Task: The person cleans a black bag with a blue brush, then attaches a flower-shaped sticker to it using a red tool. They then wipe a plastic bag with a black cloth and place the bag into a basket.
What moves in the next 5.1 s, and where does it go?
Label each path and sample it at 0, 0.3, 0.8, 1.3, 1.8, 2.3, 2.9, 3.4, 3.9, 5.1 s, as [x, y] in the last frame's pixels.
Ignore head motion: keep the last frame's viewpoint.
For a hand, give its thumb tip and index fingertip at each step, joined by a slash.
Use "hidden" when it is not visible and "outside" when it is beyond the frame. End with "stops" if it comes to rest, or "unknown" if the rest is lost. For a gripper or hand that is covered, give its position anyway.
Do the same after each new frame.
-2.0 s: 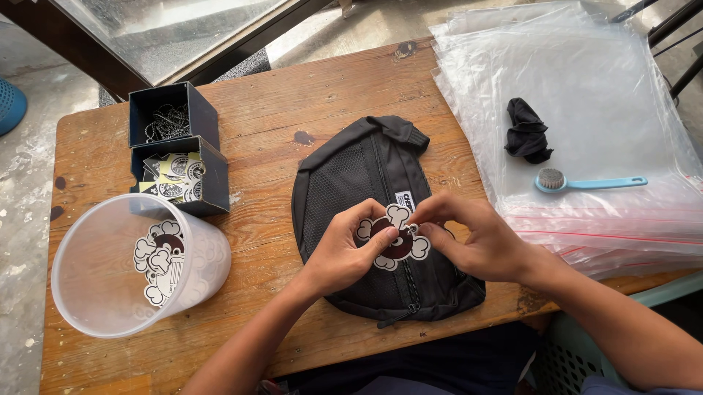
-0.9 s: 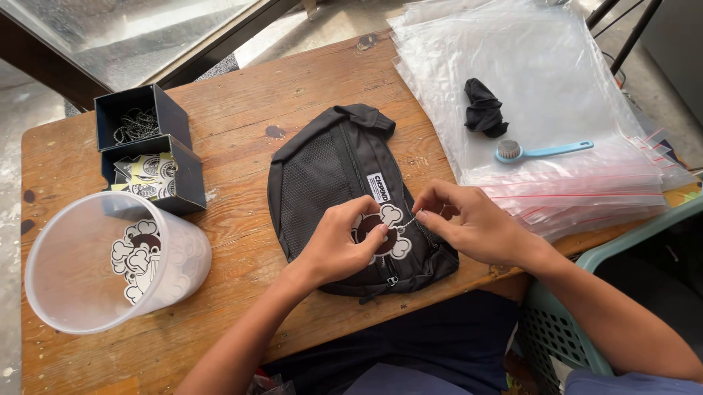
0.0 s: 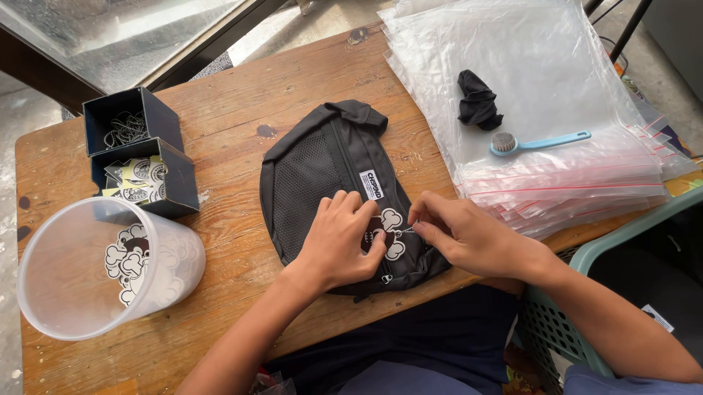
small metal ball chain: [405, 229] [404, 230] [406, 224] [414, 226] [421, 219] [417, 218] [417, 220] [418, 219] [429, 226] [429, 225]
left hand: [380, 236]/[376, 219] [385, 248]/[399, 202] [403, 233]/[410, 198] [415, 228]/[417, 217] [412, 225]/[409, 229] [416, 217]/[419, 213] [414, 218]/[415, 222] [413, 217]/[415, 220] [419, 228]/[423, 228] [431, 238]/[429, 235]
right hand: [416, 225]/[414, 224] [411, 227]/[409, 226] [414, 227]/[416, 226] [422, 228]/[420, 226] [436, 210]/[430, 211] [426, 219]/[423, 217] [426, 217]/[421, 218] [426, 247]/[433, 234] [439, 227]/[438, 218] [434, 224]/[428, 212]

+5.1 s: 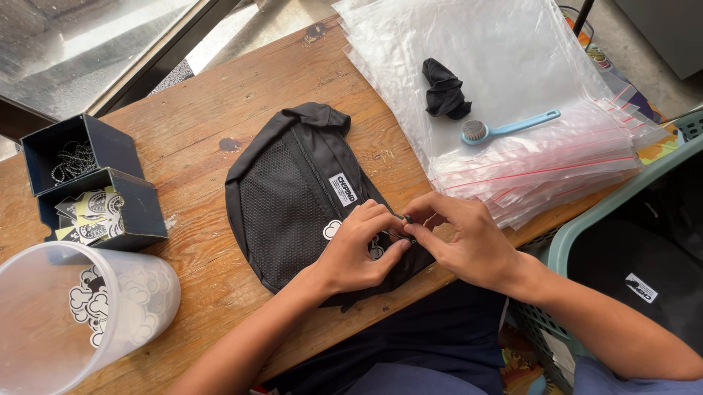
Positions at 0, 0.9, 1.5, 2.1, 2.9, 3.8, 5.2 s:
flower-shaped brown and white tag: [366, 240] [364, 237] [357, 241] [354, 247] [351, 246] [357, 244] [360, 244]
small metal ball chain: [405, 227] [407, 233] [398, 238] [383, 241] [376, 241] [372, 229] [381, 230]
left hand: [409, 240]/[406, 237] [406, 235]/[401, 238] [388, 213]/[396, 205] [355, 205]/[387, 205] [346, 202]/[383, 197] [365, 233]/[374, 219] [378, 232]/[377, 231]
right hand: [410, 225]/[402, 214] [412, 242]/[422, 245] [416, 235]/[422, 243] [388, 247]/[389, 237] [369, 242]/[371, 230] [380, 233]/[377, 233] [385, 222]/[378, 218]

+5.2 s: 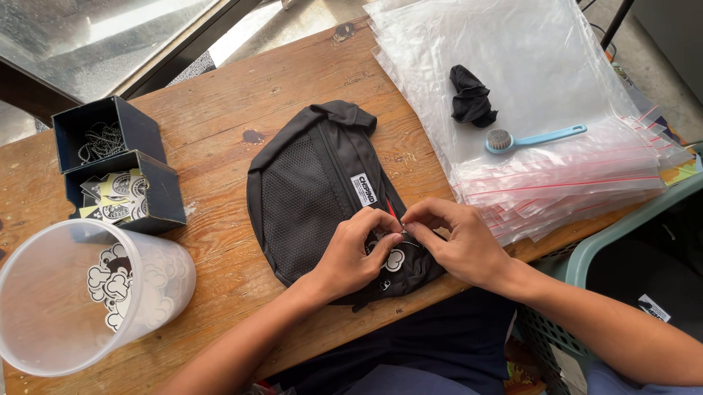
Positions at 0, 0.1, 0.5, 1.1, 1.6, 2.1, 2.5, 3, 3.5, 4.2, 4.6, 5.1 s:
right hand: [407, 225]/[401, 221] [407, 226]/[400, 222] [406, 229]/[400, 228] [409, 233]/[403, 235] [406, 232]/[408, 239] [405, 232]/[409, 235] [405, 231]/[405, 240] [412, 231]/[420, 237] [409, 238]/[419, 240] [406, 230]/[409, 245] [405, 227]/[407, 233] [405, 229]/[405, 238]

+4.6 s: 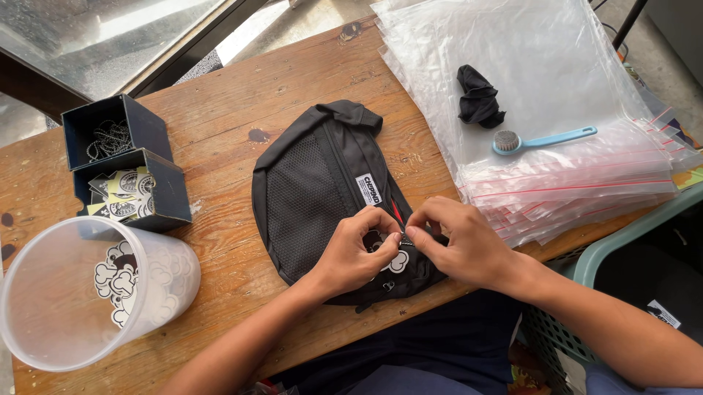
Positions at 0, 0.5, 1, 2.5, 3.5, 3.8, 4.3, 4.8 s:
flower-shaped brown and white tag: [384, 248] [384, 247] [383, 248] [385, 248] [385, 247] [385, 248] [385, 251] [369, 252]
left hand: [400, 235]/[400, 237] [400, 233]/[398, 237] [398, 232]/[398, 234] [399, 235]/[398, 237] [399, 234]/[396, 238] [398, 237]/[395, 241] [398, 254]/[394, 253] [401, 315]/[394, 270]
right hand: [410, 227]/[412, 234] [410, 230]/[410, 239] [413, 227]/[413, 237] [409, 233]/[409, 235] [416, 227]/[422, 237] [419, 229]/[423, 237] [406, 218]/[413, 215] [311, 136]/[297, 104]

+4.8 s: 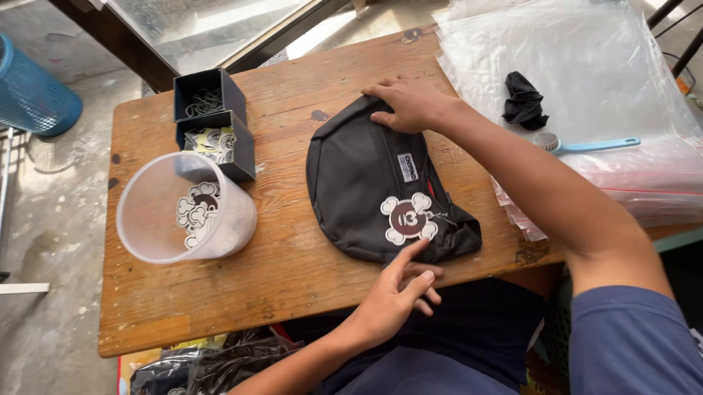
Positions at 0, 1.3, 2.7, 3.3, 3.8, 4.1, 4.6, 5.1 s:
black waist bag: [379, 184] outside [662, 324] stops
flower-shaped brown and white tag: [409, 218] outside [656, 319] stops
blue brush: [585, 146] [585, 146] [585, 135] [610, 129] stops
black cloth: [524, 103] [524, 103] [524, 103] [524, 103] [524, 103] [340, 146] [353, 236] [345, 263]
clear plastic zip bag: [571, 121] [571, 121] [577, 89] [434, 136] [386, 146] [368, 140] [354, 141] [354, 141]
left hand: [431, 273]/[428, 240] outside [517, 150]/[524, 153] [348, 183]/[355, 184] [342, 238]/[340, 230] [317, 180]/[321, 143] [315, 195]/[324, 154] [308, 203]/[319, 149]
right hand: [371, 117]/[363, 90] outside [589, 146]/[594, 141] [516, 129]/[540, 103] [383, 148]/[387, 125] [346, 165]/[338, 151] [363, 222]/[341, 223] [354, 253]/[339, 257]

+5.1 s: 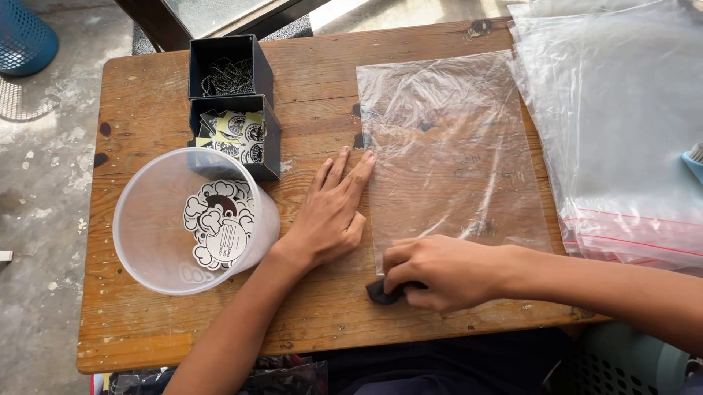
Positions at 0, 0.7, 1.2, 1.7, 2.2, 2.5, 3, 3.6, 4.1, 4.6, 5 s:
black cloth: [384, 290] [360, 74] [381, 229] [414, 78] [391, 244] [456, 99] [391, 226] [493, 110] [466, 176] [425, 242] [493, 205]
left hand: [353, 220]/[374, 159] [394, 260]/[379, 169] [391, 280]/[378, 181] [397, 283]/[381, 183] [401, 286]/[382, 185] [401, 288]/[382, 186] [403, 293]/[382, 187] [405, 297]/[397, 199] [404, 304]/[401, 201] stops
right hand: [410, 292]/[391, 294] [365, 79]/[363, 74] [400, 237]/[390, 228] [425, 92]/[424, 83] [411, 260]/[402, 253] [467, 113]/[469, 111] [412, 239]/[406, 233] [512, 134]/[506, 128] [480, 201]/[476, 194] [442, 270]/[436, 263] [511, 235]/[512, 232]

